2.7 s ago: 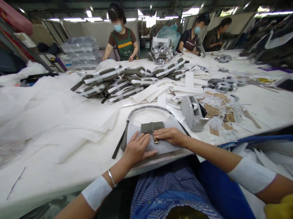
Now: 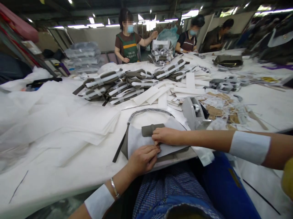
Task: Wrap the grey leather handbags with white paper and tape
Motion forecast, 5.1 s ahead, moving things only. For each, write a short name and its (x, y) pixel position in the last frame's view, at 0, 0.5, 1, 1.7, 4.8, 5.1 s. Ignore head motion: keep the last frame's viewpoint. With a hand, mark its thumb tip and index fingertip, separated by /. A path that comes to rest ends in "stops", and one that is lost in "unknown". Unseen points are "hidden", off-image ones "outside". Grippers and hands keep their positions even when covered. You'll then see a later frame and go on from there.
white foam strip: hidden hidden hidden (149, 141) hidden (157, 137)
right hand: (154, 143)/(157, 143) (161, 100)/(164, 95) unknown

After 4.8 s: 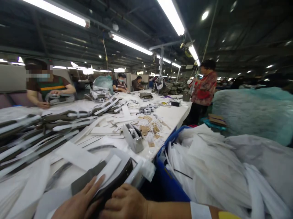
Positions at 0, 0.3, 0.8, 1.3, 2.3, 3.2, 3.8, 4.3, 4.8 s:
grey leather handbag: (94, 186) (93, 191) (92, 193) (91, 192) (95, 187) (90, 192) (92, 189) (89, 195) (79, 188)
white paper sheet: hidden (89, 194) (87, 199) (89, 199) (98, 193) (92, 197) (93, 196) (87, 202) (63, 204)
white foam strip: hidden (94, 185) (92, 187) (91, 190) (97, 186) (93, 189) (92, 189) (85, 194) (55, 208)
white foam strip: (79, 156) (79, 156) (79, 156) (79, 156) (74, 153) (103, 123) (105, 125) stops
right hand: (106, 215)/(102, 214) (100, 214)/(92, 212) (116, 208)/outside (124, 173)/(112, 174) (80, 157)/(78, 149) (101, 122)/(103, 118) (134, 171)/(136, 172) (128, 175)/(124, 168) (136, 160)/(131, 156)

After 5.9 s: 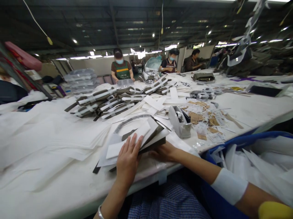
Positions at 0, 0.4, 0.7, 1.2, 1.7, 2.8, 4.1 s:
grey leather handbag: (133, 142) (134, 143) (134, 146) stops
white paper sheet: (129, 144) (133, 146) (134, 150) stops
white foam strip: (129, 141) (131, 142) (133, 145) stops
long translucent wrapping strip: (183, 146) (183, 146) (183, 146) (183, 146) (179, 148) (176, 142) (176, 142)
left hand: (135, 152)/(141, 137) (134, 153)/(144, 141) (139, 156)/(147, 145) (141, 156)/(147, 146) (144, 156)/(147, 145) (143, 156)/(147, 145) (142, 160)/(153, 147)
right hand: (150, 154)/(144, 145) (167, 141)/(161, 138) (167, 138)/(161, 130) (152, 143)/(150, 142) (141, 132)/(145, 128) (138, 112)/(139, 114) (161, 163)/(154, 154)

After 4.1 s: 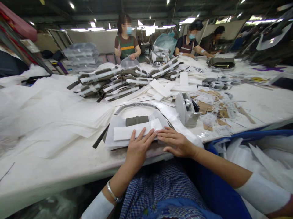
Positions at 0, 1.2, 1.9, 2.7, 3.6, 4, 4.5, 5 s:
piece of clear tape: hidden (166, 155) (169, 149) (167, 156) (167, 154) (168, 151) (157, 131) (157, 128)
left hand: (145, 143)/(157, 132) (155, 139)/(158, 132) (155, 138)/(158, 132) (154, 141)/(157, 131) (156, 139)/(158, 133) (155, 140)/(159, 134) (153, 139)/(157, 134) (150, 139)/(156, 134)
right hand: (164, 148)/(158, 139) (171, 154)/(163, 152) (174, 150)/(166, 151) (166, 141)/(161, 142) (174, 155)/(165, 151) (173, 147)/(164, 149) (157, 128)/(157, 128) (156, 131)/(156, 123)

